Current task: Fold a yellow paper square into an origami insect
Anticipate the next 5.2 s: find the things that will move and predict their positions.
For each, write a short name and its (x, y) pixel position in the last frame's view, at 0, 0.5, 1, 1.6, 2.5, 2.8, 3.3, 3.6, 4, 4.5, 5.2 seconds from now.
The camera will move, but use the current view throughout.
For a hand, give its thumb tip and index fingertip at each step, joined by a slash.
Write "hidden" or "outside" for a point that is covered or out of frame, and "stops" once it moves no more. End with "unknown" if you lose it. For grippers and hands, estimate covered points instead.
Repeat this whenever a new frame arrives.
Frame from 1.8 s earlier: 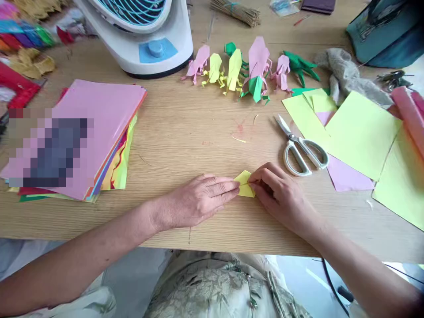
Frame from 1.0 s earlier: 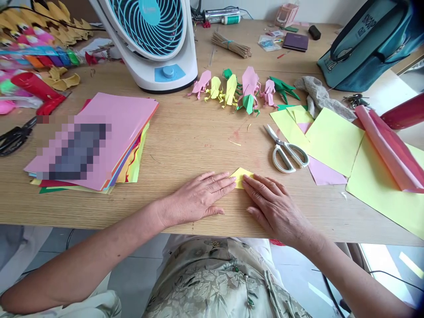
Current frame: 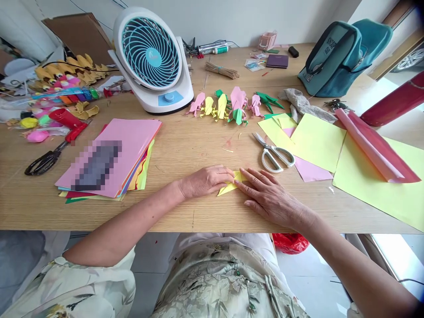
folded yellow origami paper: (233, 181) (235, 181) (234, 180) (233, 181) (233, 179) (233, 179) (233, 179) (232, 179) (232, 180) (227, 179) (224, 181)
left hand: (228, 185)/(237, 184) (229, 187)/(239, 184) (230, 185)/(236, 181) (223, 183)/(236, 182) (228, 185)/(235, 184) (226, 184)/(235, 183) (227, 183)/(235, 184) (226, 185)/(237, 181) (230, 191)/(233, 180) (228, 189)/(226, 173) (226, 192)/(226, 167)
right hand: (245, 204)/(235, 182) (247, 200)/(235, 183) (245, 199)/(238, 180) (243, 203)/(235, 181) (229, 222)/(224, 199) (234, 214)/(230, 191) (230, 223)/(224, 208) (241, 201)/(237, 184) (239, 180)/(241, 177) (235, 182)/(237, 175) (228, 181)/(233, 179)

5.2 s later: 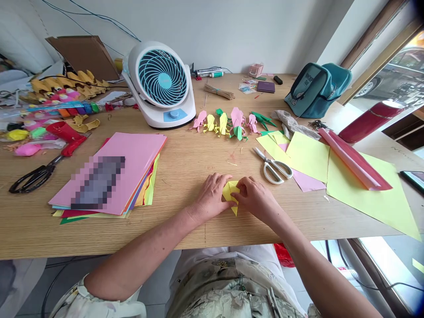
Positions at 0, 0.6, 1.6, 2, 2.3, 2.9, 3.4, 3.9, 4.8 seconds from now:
folded yellow origami paper: (231, 193) (223, 170) (222, 169) (223, 170) (226, 167) (232, 167) (234, 165) (237, 153) (229, 167)
left hand: (233, 204)/(233, 180) (230, 181)/(227, 177) (230, 186)/(227, 185) (226, 188)/(226, 189) (229, 184)/(225, 188) (230, 187)/(223, 194) (234, 186)/(225, 192) (240, 169)/(236, 174) (233, 169)/(229, 171)
right hand: (236, 193)/(239, 191) (226, 171)/(233, 174) (226, 171)/(231, 178) (230, 164)/(231, 179) (225, 173)/(231, 180) (225, 173)/(227, 181) (229, 171)/(231, 178) (235, 157)/(235, 167) (225, 177)/(227, 178)

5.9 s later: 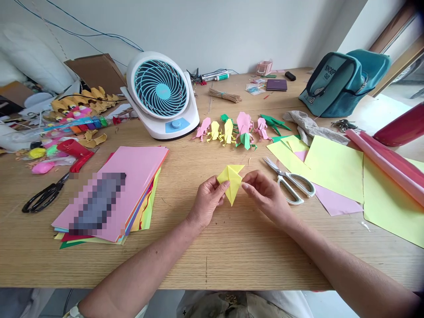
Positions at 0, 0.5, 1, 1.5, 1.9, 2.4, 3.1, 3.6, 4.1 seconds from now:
folded yellow origami paper: (231, 181) (235, 183) (234, 186) (235, 184) (236, 194) (236, 196) (233, 194) (227, 197) (224, 197)
left hand: (232, 182)/(228, 187) (234, 186)/(229, 192) (234, 187)/(228, 178) (230, 188)/(231, 171) (228, 189)/(242, 179) (230, 185)/(230, 189) (229, 184)/(228, 187) (226, 178)/(228, 179) (225, 179)/(230, 181)
right hand: (243, 185)/(243, 185) (240, 193)/(240, 185) (235, 196)/(242, 189) (240, 191)/(240, 189) (244, 187)/(239, 188) (240, 197)/(235, 189) (238, 200)/(237, 197) (236, 205)/(231, 198) (235, 193)/(230, 197)

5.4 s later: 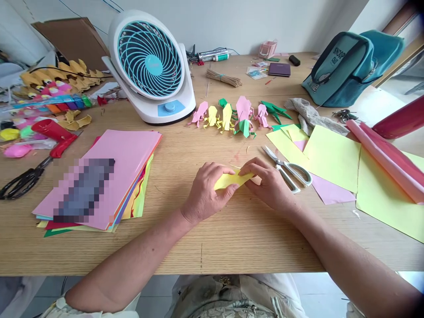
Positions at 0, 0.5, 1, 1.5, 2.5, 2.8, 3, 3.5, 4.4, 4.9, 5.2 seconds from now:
folded yellow origami paper: (232, 181) (236, 180) (238, 185) (238, 183) (234, 179) (233, 180) (233, 181) (231, 182) (228, 191) (232, 196) (231, 196)
left hand: (238, 185)/(236, 177) (229, 187)/(229, 189) (232, 192)/(233, 195) (231, 191)/(233, 193) (229, 186)/(231, 185) (228, 186)/(230, 188) (229, 184)/(232, 186) (228, 186)/(233, 184) (232, 188)/(230, 189) (234, 188)/(230, 190) (231, 189)/(237, 183)
right hand: (246, 179)/(240, 178) (247, 185)/(241, 184) (253, 192)/(249, 192) (252, 187)/(250, 188) (238, 181)/(238, 180) (242, 184)/(237, 182) (245, 184)/(234, 179) (236, 182)/(229, 180) (240, 182)/(232, 181) (246, 189)/(241, 188) (240, 193)/(233, 188)

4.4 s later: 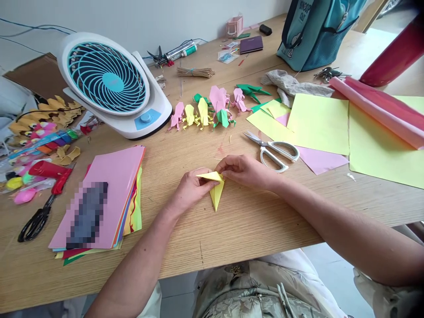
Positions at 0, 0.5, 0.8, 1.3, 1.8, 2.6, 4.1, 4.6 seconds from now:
folded yellow origami paper: (215, 186) (220, 190) (220, 190) (220, 192) (219, 194) stops
left hand: (219, 182)/(217, 184) (222, 182)/(218, 185) (219, 184)/(222, 176) (216, 183)/(221, 179) (218, 184)/(221, 181) (222, 184)/(225, 178) (226, 184)/(223, 181) (222, 183)/(218, 188)
right hand: (225, 175)/(216, 176) (232, 180)/(226, 180) (228, 185)/(221, 182) (225, 185)/(218, 181) (222, 189)/(216, 183) (222, 189)/(218, 184) (220, 185)/(221, 186) (220, 194)/(217, 195)

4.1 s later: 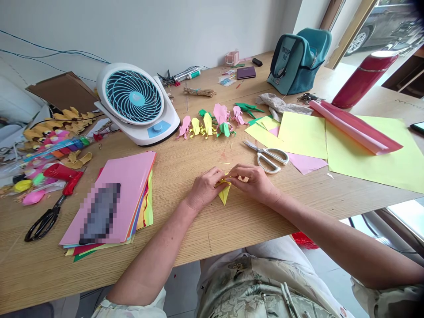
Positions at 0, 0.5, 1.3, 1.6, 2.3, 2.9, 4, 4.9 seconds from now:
left hand: (229, 183)/(227, 180) (227, 182)/(223, 186) (221, 190)/(221, 195) (220, 192)/(224, 193) (221, 194)/(230, 190) (219, 196)/(230, 192) (222, 199)/(234, 190) (230, 208)/(234, 189)
right hand: (227, 180)/(227, 182) (226, 188)/(223, 190) (230, 205)/(230, 208) (232, 208)/(231, 211) (232, 209)/(233, 210) (237, 214)/(224, 208) (238, 217)/(228, 213) (240, 226)/(229, 219)

